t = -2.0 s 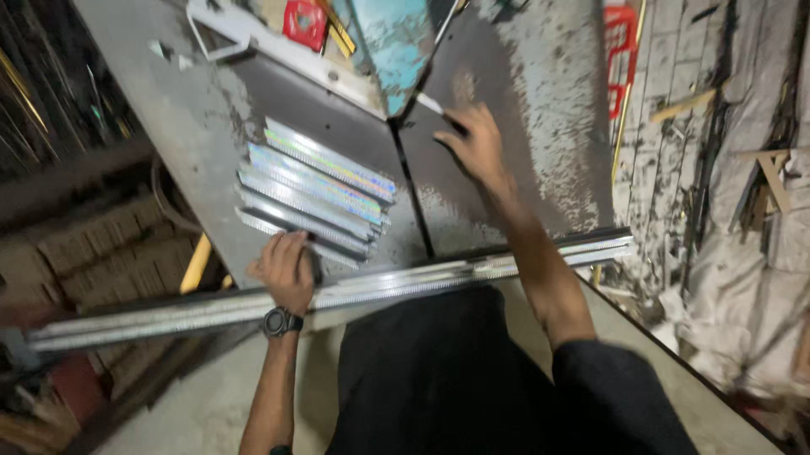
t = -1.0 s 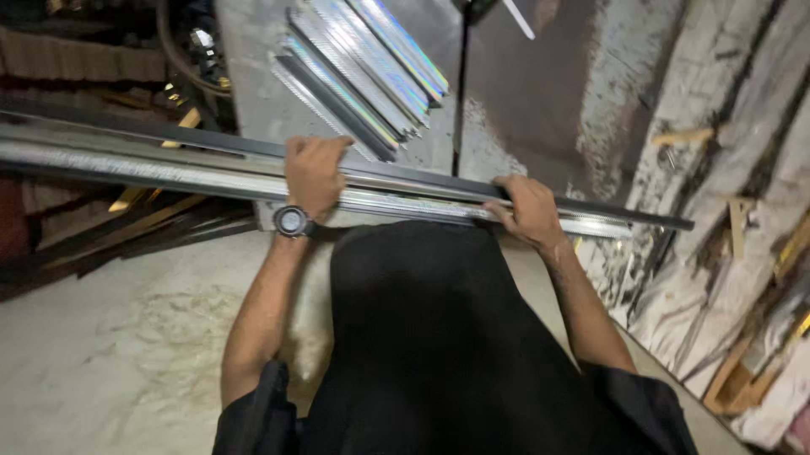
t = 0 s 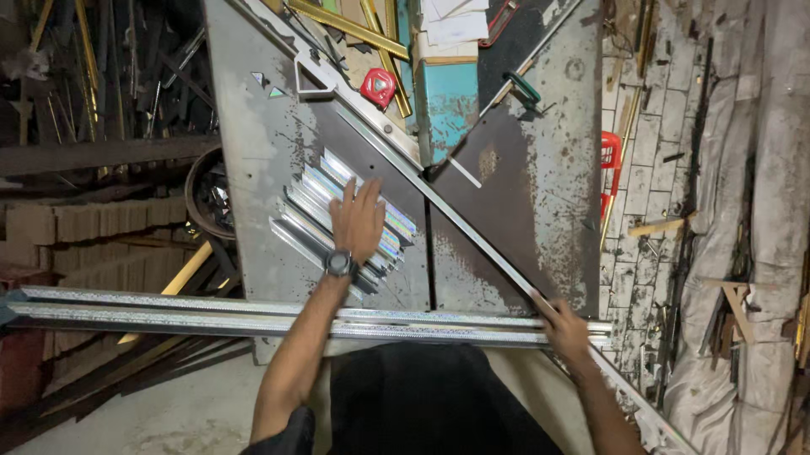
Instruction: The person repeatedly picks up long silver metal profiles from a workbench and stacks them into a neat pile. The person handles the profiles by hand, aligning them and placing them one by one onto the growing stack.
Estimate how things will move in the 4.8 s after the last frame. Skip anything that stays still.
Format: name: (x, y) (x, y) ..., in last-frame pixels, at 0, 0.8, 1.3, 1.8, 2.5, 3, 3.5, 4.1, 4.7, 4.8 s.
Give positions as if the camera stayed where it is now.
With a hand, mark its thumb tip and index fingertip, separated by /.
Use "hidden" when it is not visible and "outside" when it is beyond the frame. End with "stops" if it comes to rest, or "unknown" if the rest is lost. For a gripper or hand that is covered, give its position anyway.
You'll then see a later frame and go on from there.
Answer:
long silver profile strip 1: (506, 268) (564, 302) (488, 256) (559, 283) (440, 199) (481, 235) (407, 164) (419, 196) (368, 134) (369, 133)
left hand: (384, 205)/(379, 181) (373, 197)/(368, 169) (387, 196)/(385, 168) (377, 183)/(371, 154) (387, 169)/(383, 142) (387, 191)/(376, 165) (380, 163)/(381, 138) (380, 187)/(373, 161) (381, 169)/(375, 135) (380, 166)/(374, 132)
right hand: (546, 319)/(536, 297) (568, 315)/(564, 298) (483, 257)/(474, 234) (576, 310)/(582, 293) (512, 273)/(517, 248) (525, 275)/(526, 262) (490, 238)/(490, 229) (460, 217)/(465, 214) (515, 238)/(517, 234) (529, 246)/(531, 242)

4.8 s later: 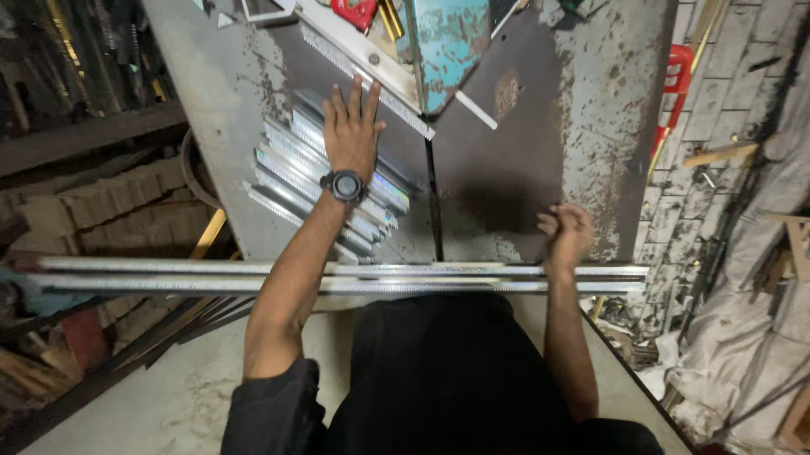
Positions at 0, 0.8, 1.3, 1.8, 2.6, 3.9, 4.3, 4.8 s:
long silver profile strip 1: (370, 85) (366, 141) hidden hidden hidden hidden hidden hidden
long silver profile strip 2: (339, 269) (339, 269) (340, 288) (509, 247) (519, 209) (580, 250) (482, 179) (540, 221)
left hand: (385, 125)/(375, 84) (331, 235)/(325, 212) (308, 263)/(312, 248) (438, 247)/(450, 232) (386, 117)/(382, 88) (384, 144)/(375, 107) (388, 146)/(378, 109) (385, 144)/(386, 105)
right hand: (560, 208)/(563, 204) (542, 198)/(566, 189) (477, 285)/(480, 271) (560, 289)/(556, 270) (581, 273)/(580, 255) (589, 267)/(597, 252) (513, 215)/(512, 199) (583, 268)/(593, 253)

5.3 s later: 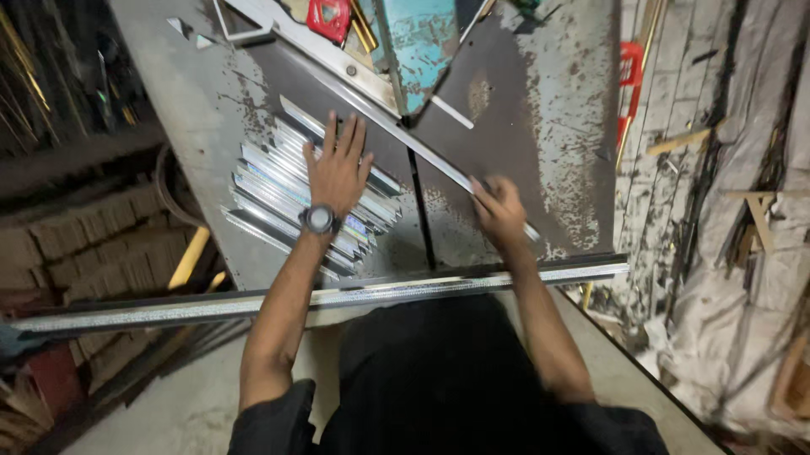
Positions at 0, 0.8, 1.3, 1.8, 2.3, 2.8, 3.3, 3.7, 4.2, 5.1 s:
long silver profile strip 2: (408, 142) (441, 176) (357, 98) (336, 134) (345, 130) hidden hidden hidden hidden hidden
long silver profile strip 3: (323, 298) (323, 298) (323, 298) (323, 298) (323, 298) (316, 301) (337, 293) (405, 210) (521, 234) (499, 221)
left hand: (370, 150)/(360, 117) (360, 164)/(344, 134) (367, 131)/(358, 95) (353, 134)/(347, 103) (326, 197)/(318, 173) (263, 299)/(266, 282) (272, 298)/(270, 279) (446, 261)/(462, 257) (362, 201)/(345, 183) (371, 155)/(365, 120)
right hand: (476, 194)/(474, 179) (500, 201)/(500, 196) (437, 155)/(443, 148) (546, 210)/(547, 202) (499, 137)/(517, 127) (435, 292)/(435, 269) (455, 272)/(457, 264) (509, 276)/(502, 251) (559, 274)/(548, 257) (546, 271)/(532, 249)

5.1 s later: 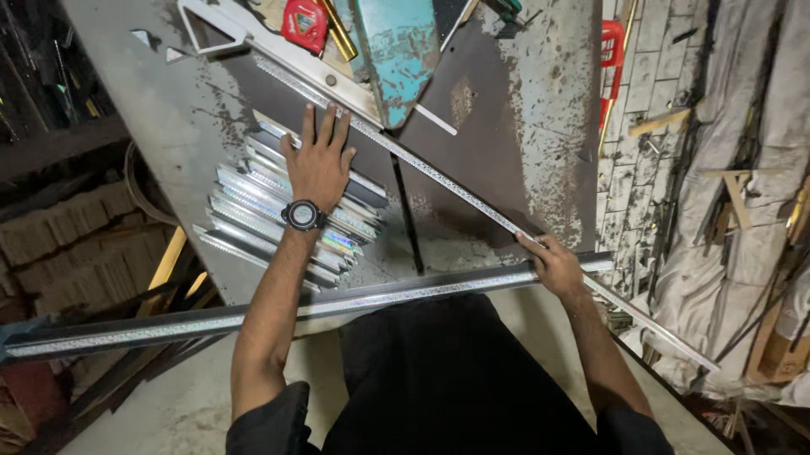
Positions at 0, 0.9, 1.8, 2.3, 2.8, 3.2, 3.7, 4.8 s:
long silver profile strip 3: (481, 209) (548, 245) (522, 208) (407, 136) (454, 164) (376, 106) (443, 129) (314, 84)
left hand: (350, 152)/(341, 118) (342, 147)/(331, 114) (344, 142)/(329, 114) (343, 114)/(338, 83) (354, 138)/(338, 113) (355, 115)/(346, 83) (341, 134)/(323, 109) (337, 105)/(326, 72)
right hand: (536, 257)/(519, 236) (560, 253)/(546, 236) (552, 240)/(553, 224) (508, 211)/(506, 183) (523, 214)/(524, 197) (471, 169)/(468, 156) (495, 165)/(497, 159) (534, 173)/(529, 163)

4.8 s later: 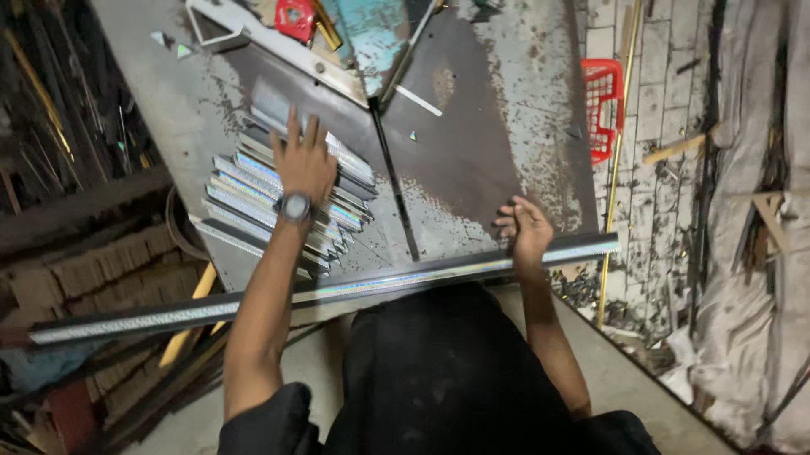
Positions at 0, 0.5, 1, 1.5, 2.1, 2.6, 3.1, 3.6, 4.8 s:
long silver profile strip 3: (310, 133) (310, 179) hidden hidden hidden hidden hidden hidden hidden
long silver profile strip 4: (327, 291) (327, 291) (289, 331) (280, 317) (450, 296) (473, 240) (467, 237) (526, 261) (398, 191)
left hand: (330, 151)/(320, 122) (292, 255)/(290, 237) (254, 342)/(250, 312) (257, 317)/(253, 311) (342, 223)/(325, 229) (327, 176)/(312, 144) (321, 162)/(316, 138) (320, 172)/(304, 143) (329, 178)/(318, 147)
right hand: (518, 211)/(513, 202) (439, 129)/(451, 133) (421, 267)/(421, 251) (404, 190)/(410, 175) (507, 287)/(499, 265) (476, 244)/(462, 224) (544, 285)/(538, 266) (510, 258)/(501, 239) (453, 226)/(446, 209)

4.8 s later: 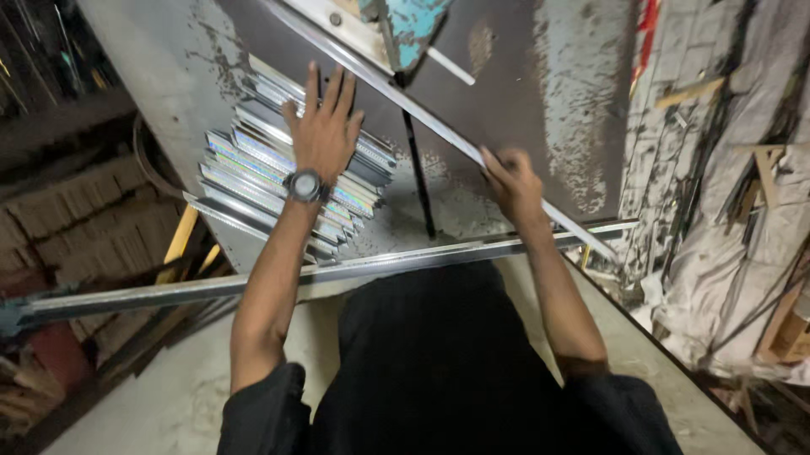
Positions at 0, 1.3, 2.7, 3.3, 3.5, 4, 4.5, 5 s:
long silver profile strip 4: (443, 130) (408, 111) (336, 64) (332, 126) stops
long silver profile strip 5: (335, 272) (335, 272) (335, 272) (335, 272) (335, 272) (335, 272) (289, 343) (350, 291)
left hand: (360, 113)/(349, 75) (360, 107)/(354, 74) (344, 100)/(344, 58) (352, 167)/(346, 135) (320, 246)/(319, 231) (287, 302)/(270, 286) (276, 296)/(273, 288) (428, 271)/(450, 263)
right hand: (493, 172)/(489, 153) (511, 185)/(515, 180) (570, 192)/(571, 189) (552, 157)/(543, 152) (531, 70)/(514, 70) (626, 162)/(625, 161) (471, 276)/(477, 269) (503, 271)/(494, 252)

